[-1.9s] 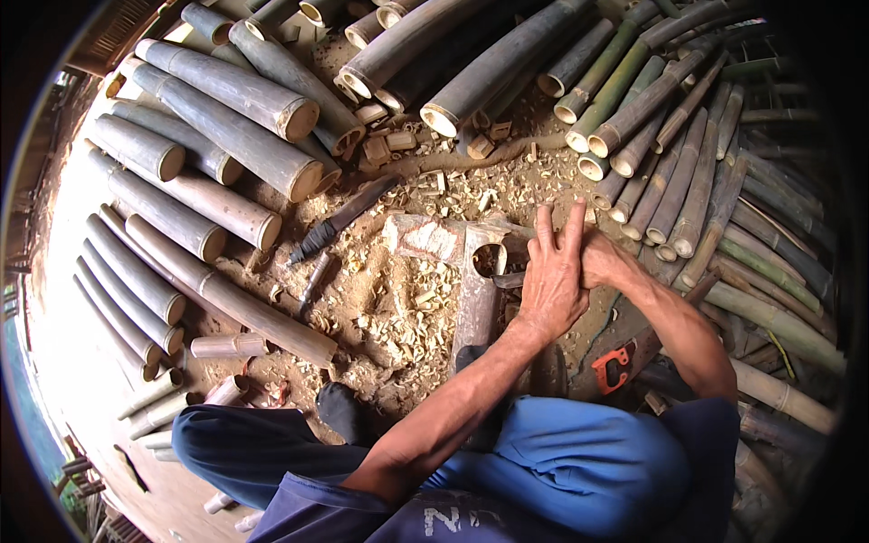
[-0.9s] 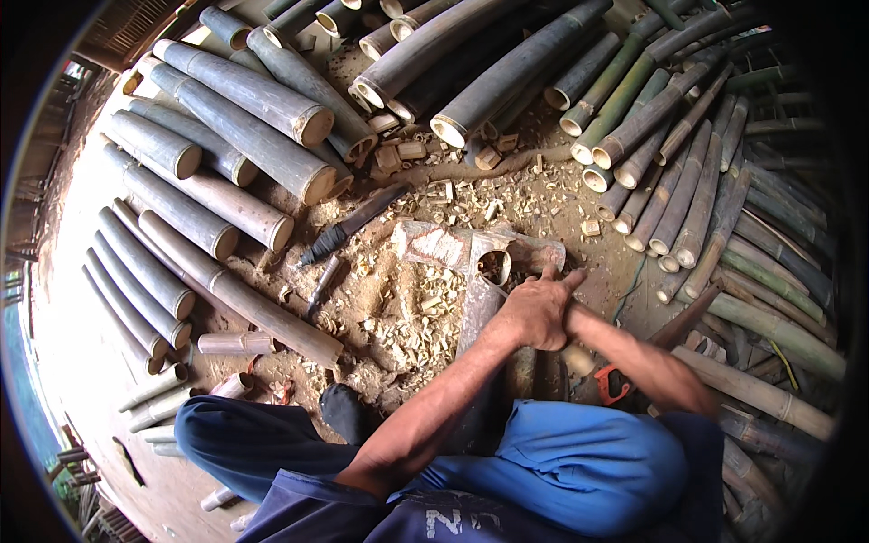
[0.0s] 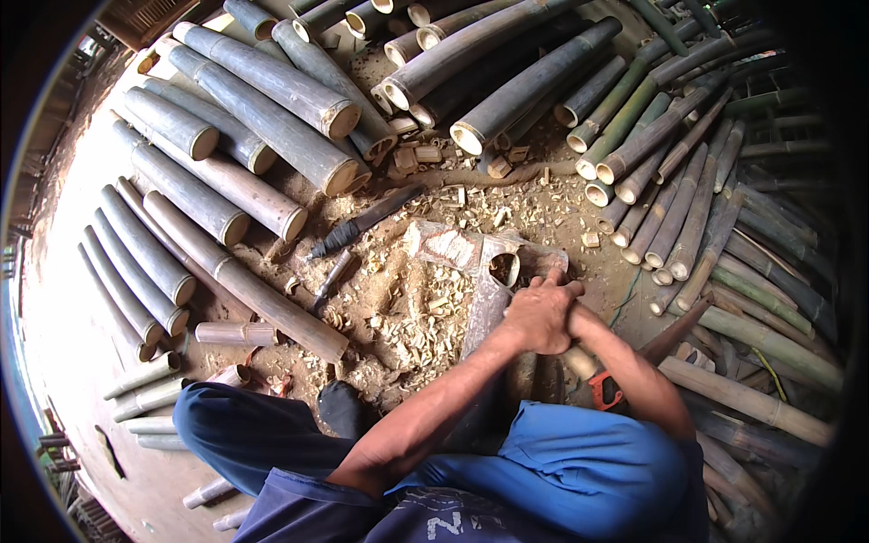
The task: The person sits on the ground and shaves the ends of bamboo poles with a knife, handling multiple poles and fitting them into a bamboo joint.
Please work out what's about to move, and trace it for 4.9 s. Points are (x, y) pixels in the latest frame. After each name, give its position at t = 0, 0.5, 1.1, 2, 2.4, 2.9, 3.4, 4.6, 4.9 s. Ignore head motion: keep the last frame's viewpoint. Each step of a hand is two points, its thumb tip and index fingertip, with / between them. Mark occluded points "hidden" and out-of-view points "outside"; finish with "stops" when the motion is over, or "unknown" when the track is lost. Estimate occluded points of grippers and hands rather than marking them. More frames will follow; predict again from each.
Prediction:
curved knife with wrapped handle: (576, 358) (513, 337) (442, 290) (457, 314) (506, 338) (487, 275) (552, 306) (595, 348) (583, 333)
left hand: (557, 340)/(578, 291) (481, 394)/(479, 324) (409, 318)/(413, 293) (435, 352)/(424, 332) (511, 375)/(490, 363) (454, 278)/(448, 279) (562, 366)/(602, 329) (558, 332)/(582, 276) (523, 332)/(568, 293)
right hand: (525, 298)/(525, 290) (521, 310)/(499, 315) (474, 284)/(454, 288) (480, 292)/(464, 302) (502, 307)/(500, 324) (502, 269)/(489, 272) (549, 333)/(546, 320) (537, 318)/(530, 285) (506, 300)/(496, 297)

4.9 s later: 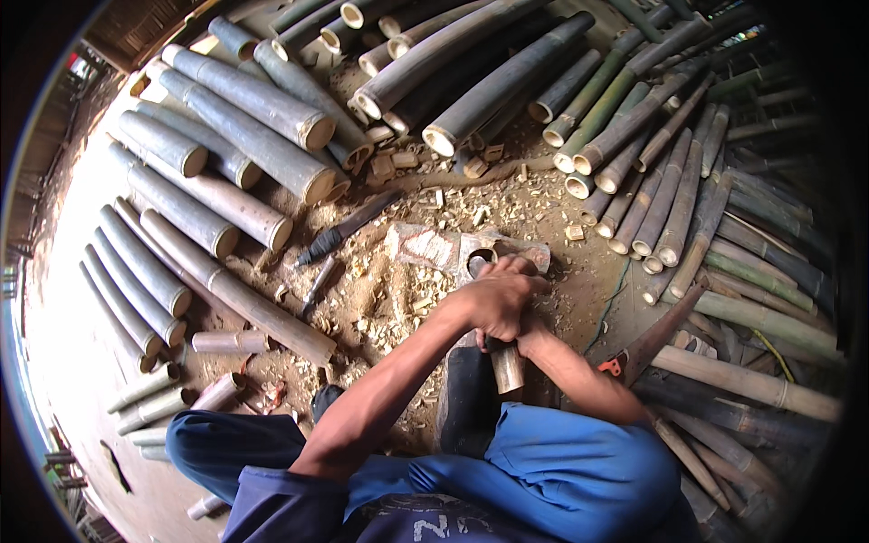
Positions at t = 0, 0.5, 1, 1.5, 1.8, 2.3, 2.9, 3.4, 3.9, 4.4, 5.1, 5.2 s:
curved knife with wrapped handle: (570, 325) (556, 307) (560, 299) (558, 288) (550, 285) (558, 279) (555, 280) (566, 286) (577, 366) stops
long brown bamboo pole: (231, 289) (231, 289) (231, 289) (242, 287) (184, 296) (103, 229) (656, 163) (685, 294) (677, 275) (656, 269) (664, 290) (663, 286)
right hand: (487, 296)/(478, 295) (549, 300)/(559, 299) (546, 312)/(566, 298) (549, 310)/(570, 294) (540, 306)/(562, 290) (552, 303)/(574, 289) (546, 299)/(560, 292) (557, 305)/(574, 292) unknown

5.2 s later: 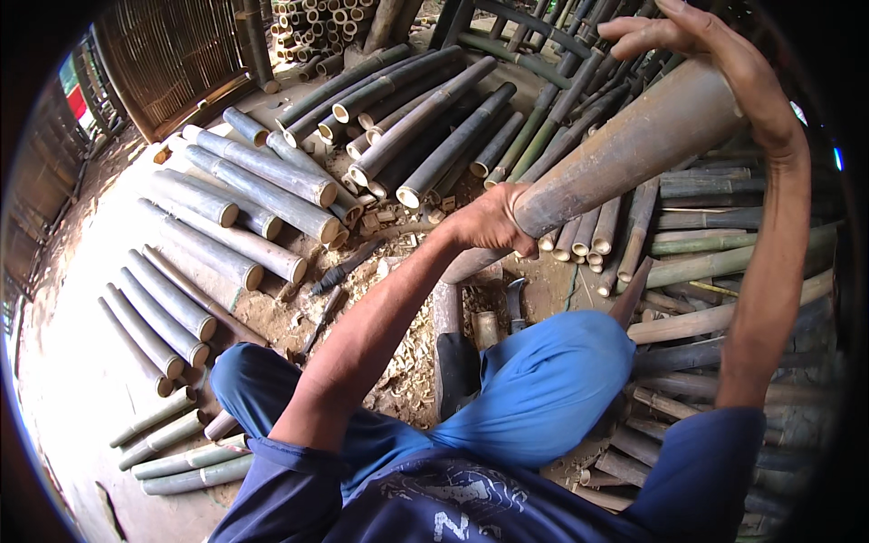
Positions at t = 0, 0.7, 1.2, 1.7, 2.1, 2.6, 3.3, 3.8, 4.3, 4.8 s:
curved knife with wrapped handle: (516, 305) (516, 305) (516, 305) (517, 308) (518, 310) (518, 311) (495, 307) (465, 266) (479, 278) (499, 293)
long brown bamboo pole: (540, 208) (431, 191) (452, 189) (564, 228) (567, 207) (499, 110) (298, 327) stops
left hand: (535, 254)/(548, 217) (448, 251)/(462, 205) (467, 262)/(474, 210) (565, 253)/(551, 210) (559, 231)/(547, 205) (517, 141)/(478, 125) (377, 265)/(339, 236) (497, 282)/(517, 236) (484, 255)/(465, 206) (496, 313)/(513, 272)

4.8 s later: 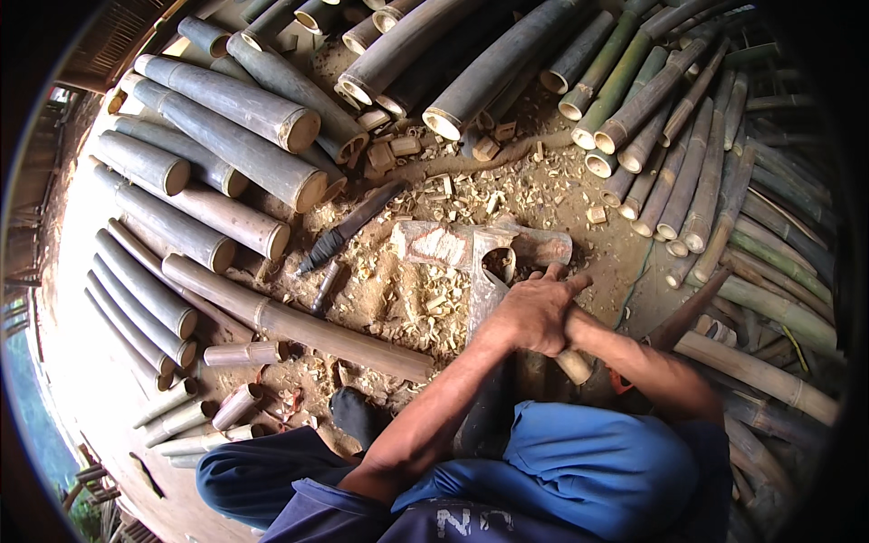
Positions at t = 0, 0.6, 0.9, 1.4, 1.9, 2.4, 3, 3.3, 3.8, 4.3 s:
curved knife with wrapped handle: (568, 358) (578, 297) (562, 296) (578, 328) stops
metal chisel: (326, 286) (326, 286) (319, 273) (305, 246) (414, 238) (557, 306) (540, 278) (547, 291) (555, 221) (549, 240)
short frayed bamboo mallet: (530, 376) (530, 376) (530, 376) (530, 376) (530, 351) (570, 369) (617, 345) (674, 359) (632, 350) (646, 318)
left hand: (552, 345)/(586, 277) (326, 289)/(310, 275) (323, 283)/(313, 269) (314, 258)/(303, 249) (361, 189)/(400, 174) (585, 331)/(586, 312) (567, 301)/(564, 281) (570, 313)/(580, 285) (581, 213)/(589, 242) (571, 263)/(573, 264)
right hand: (522, 312)/(520, 317) (569, 298)/(584, 285) (562, 312)/(580, 296) (481, 304)/(514, 293) (514, 383)/(545, 366) (547, 393)/(573, 365) (573, 373)/(620, 337) (601, 393)/(649, 360) (606, 373)/(635, 340) (614, 352)/(658, 294)

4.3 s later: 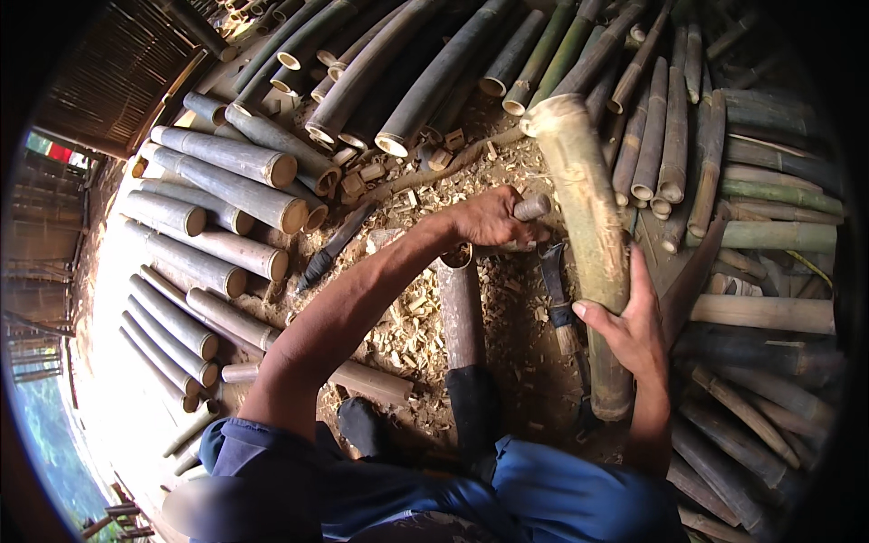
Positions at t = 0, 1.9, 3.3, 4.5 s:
long brown bamboo pole: (265, 338) (265, 338) (265, 338) (278, 189)
metal chisel: (505, 220) (376, 277) (307, 313) (224, 444)
short frayed bamboo mallet: (593, 251) (364, 197) (545, 310) (513, 370)
left hand: (530, 235)/(537, 239) (426, 248)/(438, 240) (301, 304)/(287, 305) (314, 261)/(319, 214)
right hand: (583, 306)/(625, 239) (484, 267)/(394, 156) (533, 357)/(565, 304) (416, 360)/(403, 294)

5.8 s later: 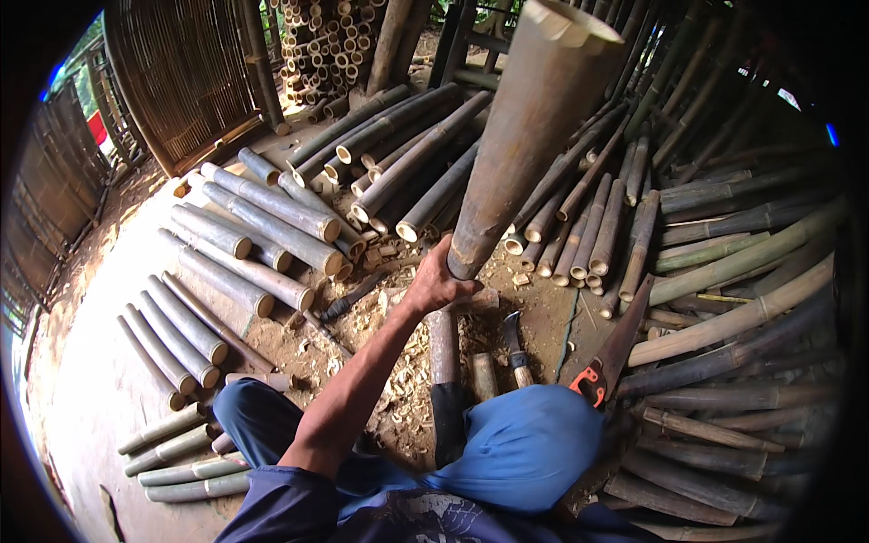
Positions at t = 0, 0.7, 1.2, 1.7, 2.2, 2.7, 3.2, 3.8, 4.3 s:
long brown bamboo pole: (475, 238) (499, 213) (493, 238) (505, 236) (373, 211) (433, 216) (530, 231) (535, 262) (520, 274)
short frayed bamboo mallet: (485, 377) (732, 95) (750, 118) (766, 143) (642, 211) (485, 378) stops
left hand: (477, 285)/(469, 243) (559, 171)/(544, 113) (574, 175)/(554, 117) (579, 185)/(567, 124) (381, 185)/(379, 145) (470, 191)/(459, 138) (469, 324)/(458, 276) (472, 307)/(468, 291) (473, 314)/(471, 294)
right hand: (477, 424)/(493, 402) (729, 142)/(745, 65) unknown

